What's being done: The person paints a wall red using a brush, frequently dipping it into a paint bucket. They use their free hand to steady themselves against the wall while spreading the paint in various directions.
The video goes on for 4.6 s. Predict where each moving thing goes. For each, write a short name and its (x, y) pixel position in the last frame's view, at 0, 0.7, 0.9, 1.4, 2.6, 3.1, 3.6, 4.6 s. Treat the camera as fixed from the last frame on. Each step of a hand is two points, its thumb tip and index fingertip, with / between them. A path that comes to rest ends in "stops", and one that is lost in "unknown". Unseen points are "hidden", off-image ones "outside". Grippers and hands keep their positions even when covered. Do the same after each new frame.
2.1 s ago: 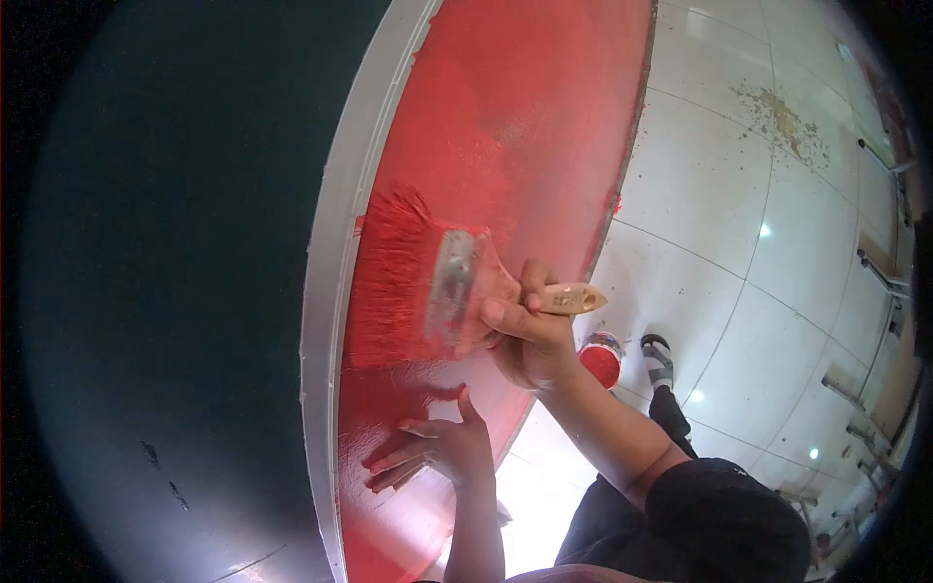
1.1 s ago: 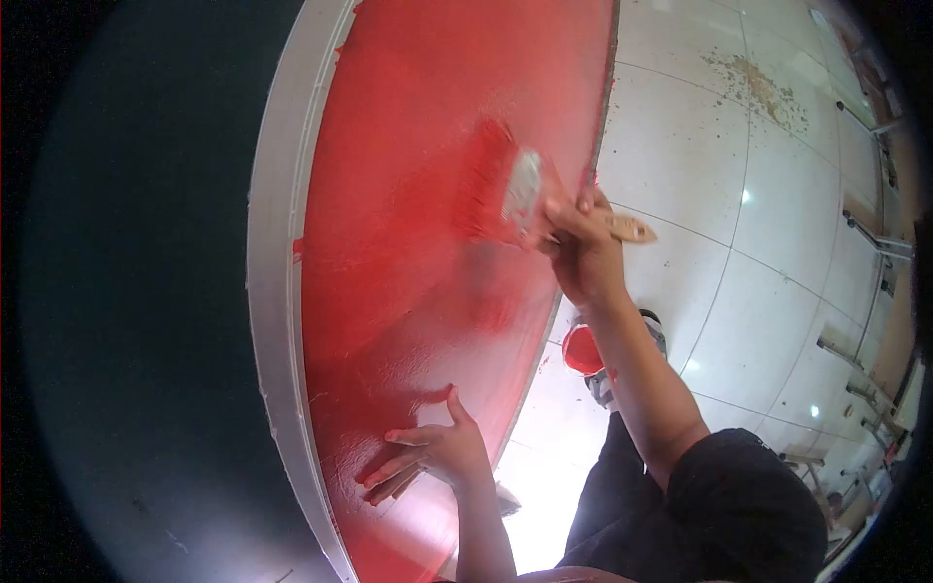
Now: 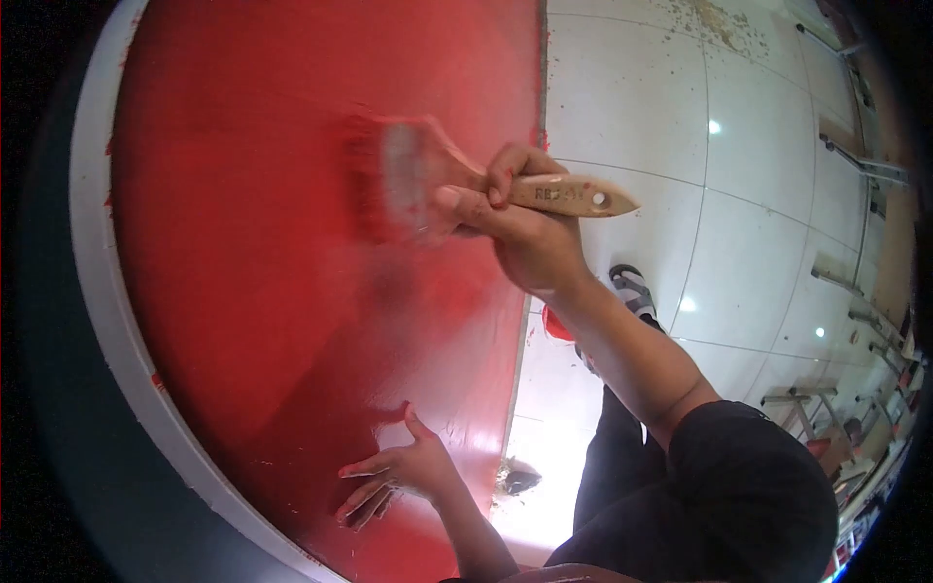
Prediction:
wide paintbrush with wooden handle: (455, 182) (463, 143) (460, 168) (448, 272) (507, 285) (375, 420) (433, 350) (423, 335)
right hand: (454, 193)/(500, 192) (461, 152)/(508, 147) (473, 174)/(506, 166) (449, 291)/(490, 285) (503, 286)/(526, 288) (387, 446)/(446, 423) (428, 362)/(457, 365) (438, 344)/(471, 342)

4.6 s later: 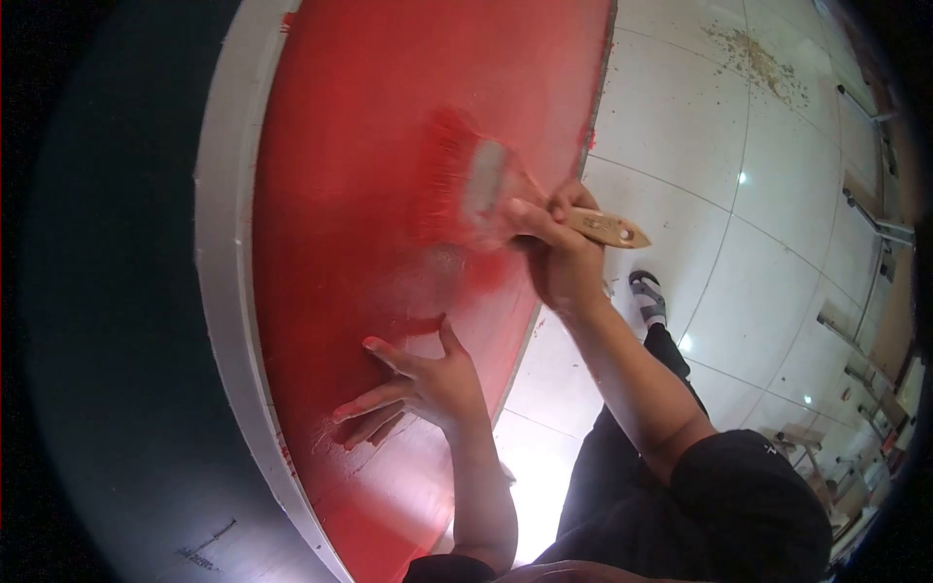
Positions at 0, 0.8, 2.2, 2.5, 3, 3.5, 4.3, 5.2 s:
wide paintbrush with wooden handle: (513, 197) (505, 234) (528, 269) (493, 305) (531, 297) (542, 255) (460, 310) (519, 297)
left hand: (446, 316)/(361, 335) (454, 373)/(376, 436) (435, 373)/(368, 408) (443, 368)/(371, 410) (445, 365)/(372, 406) (439, 368)/(360, 404) (433, 416)/(366, 468) (427, 407)/(363, 437)
right hand: (527, 208)/(560, 214) (518, 244)/(555, 246) (523, 267)/(540, 276) (492, 327)/(529, 325) (538, 307)/(553, 314) (531, 252)/(547, 258) (492, 320)/(542, 313) (538, 313)/(575, 330)

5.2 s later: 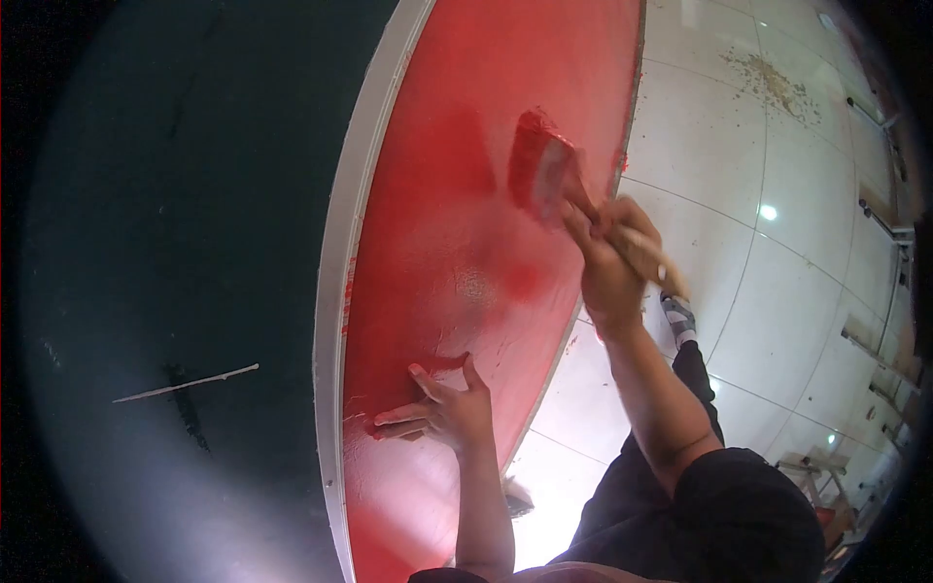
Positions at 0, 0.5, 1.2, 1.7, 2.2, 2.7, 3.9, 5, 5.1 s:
wide paintbrush with wooden handle: (571, 192) (498, 193) (466, 177) (609, 290) (521, 169) (516, 264) (635, 324) (635, 333) (634, 336)
left hand: (470, 356)/(405, 364) (469, 351)/(407, 362) (472, 345)/(409, 360) (467, 350)/(406, 363) (465, 380)/(417, 370) (462, 382)/(423, 362) (479, 400)/(447, 381) (475, 404)/(451, 380) (476, 411)/(452, 380)
right hand: (587, 206)/(618, 223) (531, 211)/(572, 207) (514, 192)/(538, 184) (632, 310)/(627, 300) (541, 192)/(583, 190) (521, 277)/(563, 278) (634, 334)/(635, 332) (638, 336)/(644, 339) (638, 343)/(651, 343)

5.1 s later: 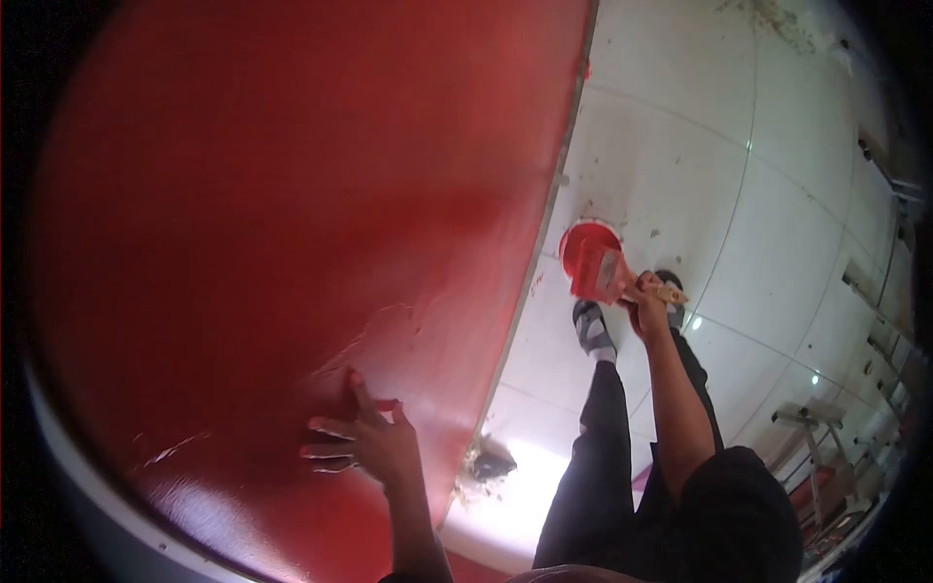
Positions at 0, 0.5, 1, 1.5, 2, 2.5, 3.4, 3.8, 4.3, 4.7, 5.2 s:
wide paintbrush with wooden handle: (618, 277) (352, 270) (210, 345) (108, 341) (95, 373) (61, 326) (230, 223) (422, 240) (545, 218) (480, 175) (528, 180)
left hand: (399, 403)/(349, 371) (350, 475)/(269, 527) (355, 453)/(271, 462) (353, 453)/(272, 460) (351, 454)/(267, 466) (353, 451)/(266, 467) (347, 450)/(260, 483) (347, 449)/(260, 479) (351, 443)/(259, 484) (360, 443)/(261, 480) (368, 440)/(268, 488)
right hand: (625, 286)/(643, 287) (388, 295)/(454, 282) (237, 373)/(327, 367) (126, 381)/(195, 362) (109, 418)/(178, 401) (52, 367)/(101, 309) (222, 246)/(338, 204) (447, 254)/(540, 243) (538, 213)/(564, 217) (476, 195)/(523, 193) (518, 187)/(555, 199)

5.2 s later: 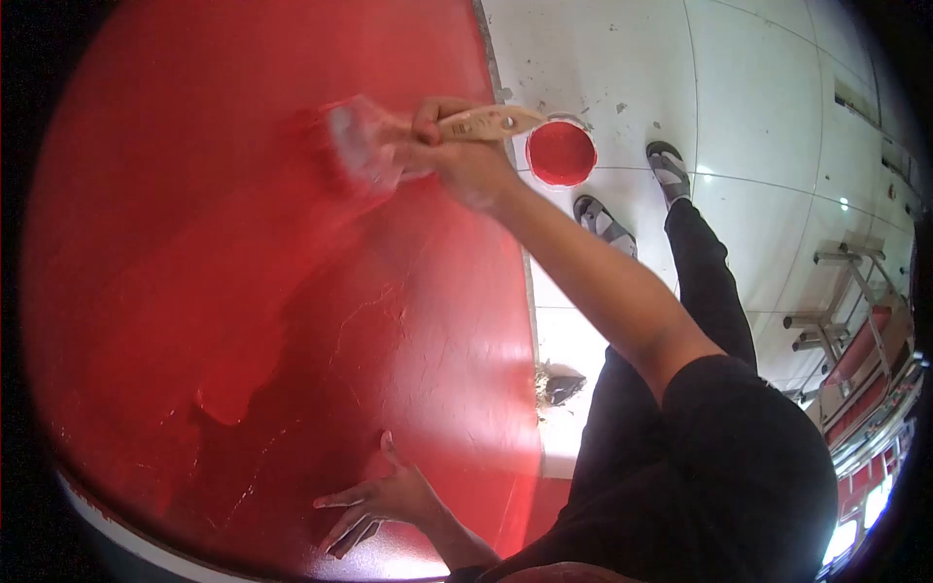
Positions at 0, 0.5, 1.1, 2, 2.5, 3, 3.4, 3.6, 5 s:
wide paintbrush with wooden handle: (397, 140) (471, 108) (492, 129) (363, 326) (256, 539) (251, 469) (223, 573) (253, 494) outside
left hand: (389, 432)/(315, 507) (400, 429)/(317, 507) (396, 427)/(314, 503) (386, 447)/(311, 496) (387, 447)/(315, 480) stops
right hand: (391, 151)/(435, 141) (463, 111)/(481, 109) (486, 131)/(495, 129) (363, 337)/(396, 344) (273, 564)/(322, 557) (256, 480)/(294, 465) outside (257, 501)/(301, 498) outside

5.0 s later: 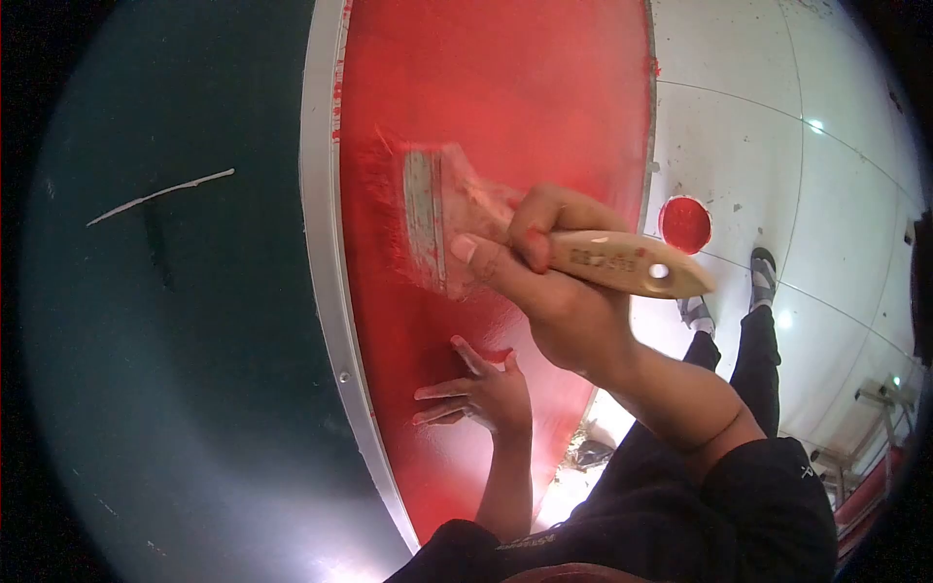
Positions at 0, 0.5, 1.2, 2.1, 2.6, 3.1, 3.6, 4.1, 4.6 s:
wide paintbrush with wooden handle: (481, 230) (469, 203) (587, 209) (546, 214) (621, 203) (653, 204) (616, 231) (623, 197) (659, 228)
right hand: (481, 234)/(542, 256) (491, 206)/(539, 202) (577, 215)/(593, 228) (560, 235)/(601, 245) (622, 208)/(625, 206) (648, 211)/(649, 214) (637, 233)/(636, 235) (632, 209)/(617, 214) (654, 235)/(657, 234)

